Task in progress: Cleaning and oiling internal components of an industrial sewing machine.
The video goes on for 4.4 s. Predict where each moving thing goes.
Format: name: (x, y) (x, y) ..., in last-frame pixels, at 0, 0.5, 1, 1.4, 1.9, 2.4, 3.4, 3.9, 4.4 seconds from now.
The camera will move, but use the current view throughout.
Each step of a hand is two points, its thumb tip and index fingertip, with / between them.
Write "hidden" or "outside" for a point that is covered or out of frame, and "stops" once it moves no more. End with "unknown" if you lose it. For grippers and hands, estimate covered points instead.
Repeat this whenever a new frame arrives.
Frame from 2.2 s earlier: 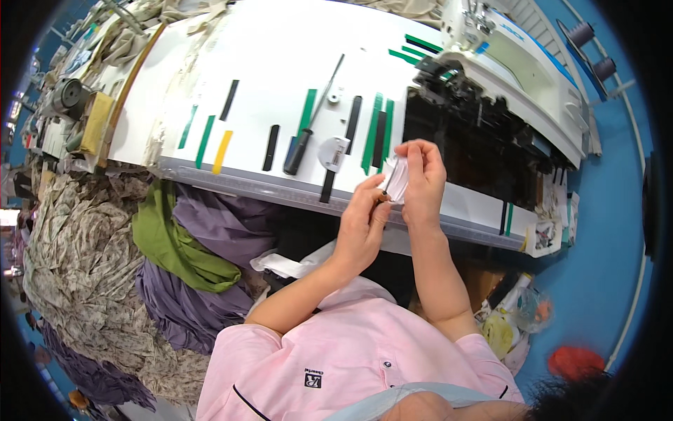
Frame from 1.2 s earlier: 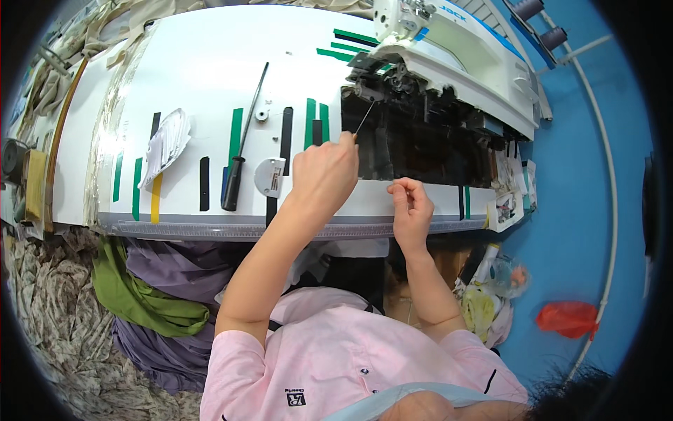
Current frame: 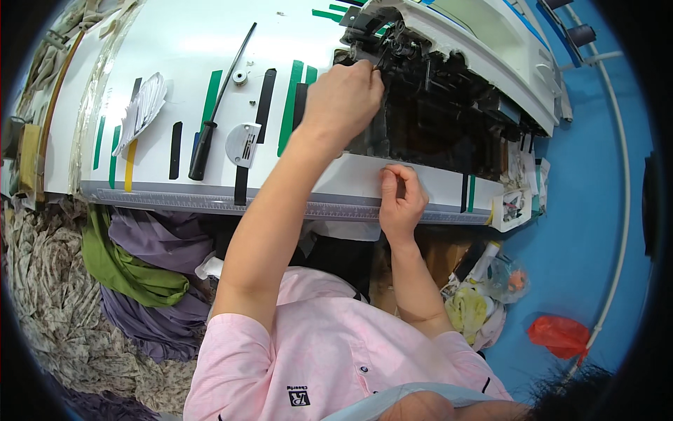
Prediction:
small brown-handled screwdriver: (375, 67) hidden hidden hidden (411, 106) (394, 56) (384, 28) (387, 34) (387, 36)
left hand: (372, 71)/(359, 81) (364, 98)/(358, 112) (386, 92)/(380, 106) (401, 94)/(395, 104) (422, 97)/(427, 119) (397, 87)/(423, 108) (402, 88)/(423, 104) stops
right hand: (388, 170)/(388, 171) (395, 179)/(394, 176) (404, 185)/(404, 182) (413, 188)/(413, 186) (400, 147)/(408, 121) (397, 64)/(393, 48) (381, 31)/(384, 23) (385, 37)/(388, 28) (385, 38)/(388, 29)

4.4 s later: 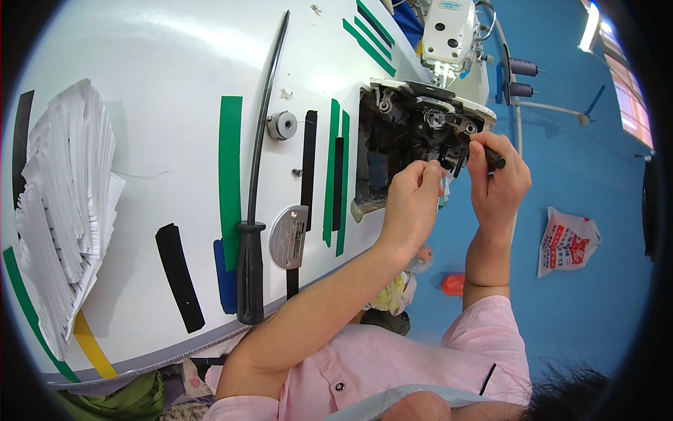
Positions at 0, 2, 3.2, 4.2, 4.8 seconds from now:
small brown-handled screwdriver: (471, 143) (453, 164) (435, 161) (436, 162) (440, 165)
left hand: (435, 162)/(443, 176) (425, 164)/(436, 172) (408, 154)/(422, 158) (422, 157)/(430, 181) (431, 152)/(439, 182)
right hand: (466, 141)/(477, 141) (445, 173)/(453, 166) (440, 190)/(432, 180) (439, 194)/(431, 179) (440, 192)/(436, 171)

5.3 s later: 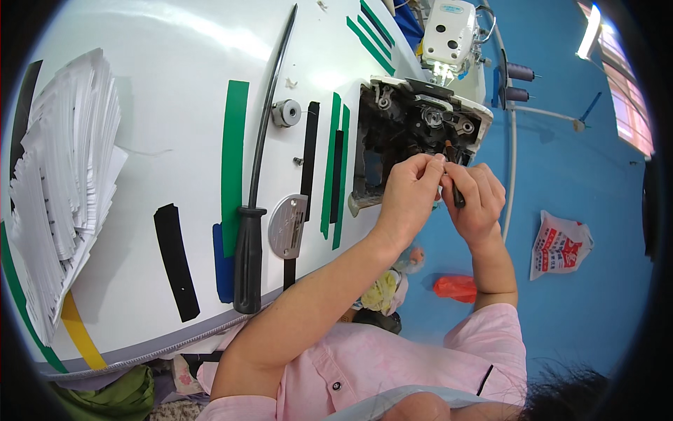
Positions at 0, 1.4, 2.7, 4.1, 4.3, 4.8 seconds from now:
small brown-handled screwdriver: (451, 158) (446, 155) (463, 164) (459, 175) (456, 163) (484, 148)
left hand: (440, 155)/(445, 179) (434, 150)/(444, 172) (408, 140)/(420, 151) (401, 138)/(414, 147) (402, 137)/(415, 147) (406, 140)/(420, 150)
right hand: (445, 172)/(450, 166) (441, 173)/(446, 167) (458, 172)/(468, 168) (449, 185)/(462, 180) (447, 168)/(458, 162) (484, 146)/(488, 141)

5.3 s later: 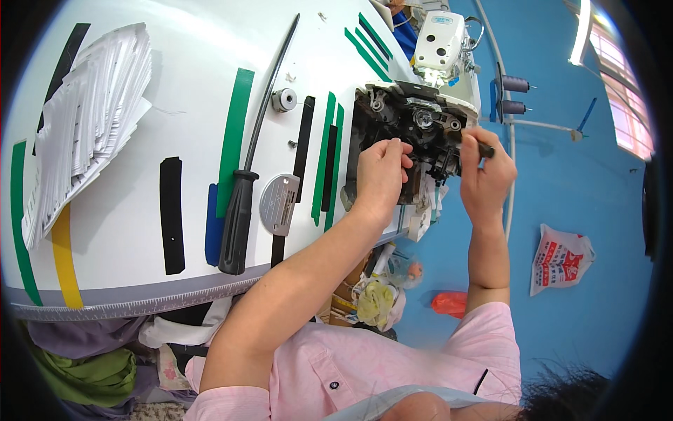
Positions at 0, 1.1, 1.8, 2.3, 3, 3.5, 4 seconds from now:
small brown-handled screwdriver: (468, 139) (460, 163) (458, 157) (458, 146) (449, 152) (436, 169) (381, 212)
right hand: (460, 135)/(467, 136) (452, 178)/(467, 170) (457, 163)/(467, 157) (456, 147)/(462, 142) (442, 159)/(453, 149) (421, 196)/(437, 183) (447, 220)/(459, 214)

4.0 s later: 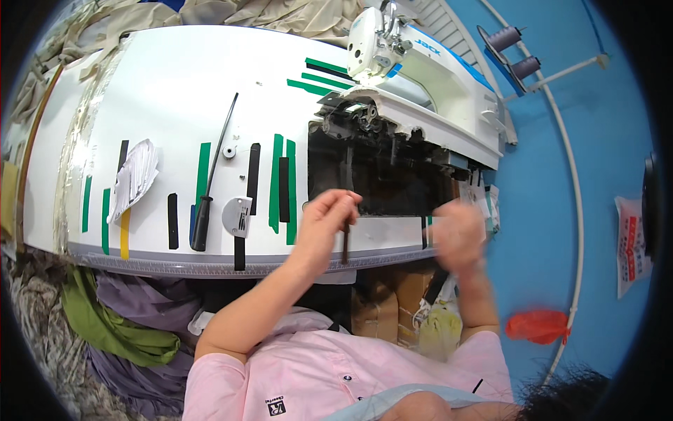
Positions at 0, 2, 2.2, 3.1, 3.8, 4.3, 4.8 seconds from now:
small brown-handled screwdriver: (346, 219) (317, 151) (317, 150) (330, 137) (318, 126) (312, 122) (346, 158)
left hand: (350, 196)/(360, 199) (314, 161)/(321, 143) (315, 162)/(321, 143) (321, 149)/(325, 137) (327, 139)/(327, 132) (308, 137)/(317, 126) (327, 166)/(342, 156)
right hand: (449, 220)/(454, 209) (513, 129)/(507, 130) (510, 118)/(503, 121) stops

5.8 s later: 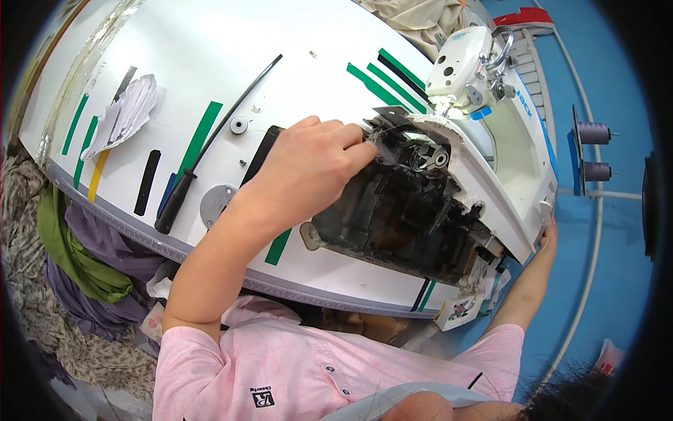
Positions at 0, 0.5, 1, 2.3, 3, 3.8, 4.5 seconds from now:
small brown-handled screwdriver: (366, 137) (356, 124) (359, 121) (358, 175) (366, 133) hidden hidden
left hand: (343, 165)/(364, 156) (354, 152)/(368, 140) (355, 145)/(374, 139) (336, 173)/(357, 172) (352, 157)/(362, 150) (313, 184)/(318, 185) (244, 255)/(258, 246)
right hand: (546, 211)/(545, 209) (547, 211)/(546, 208) (546, 212)/(546, 210) (541, 199)/(530, 199) (548, 200)/(538, 202) (524, 296)/(535, 287) (459, 304)/(471, 298)

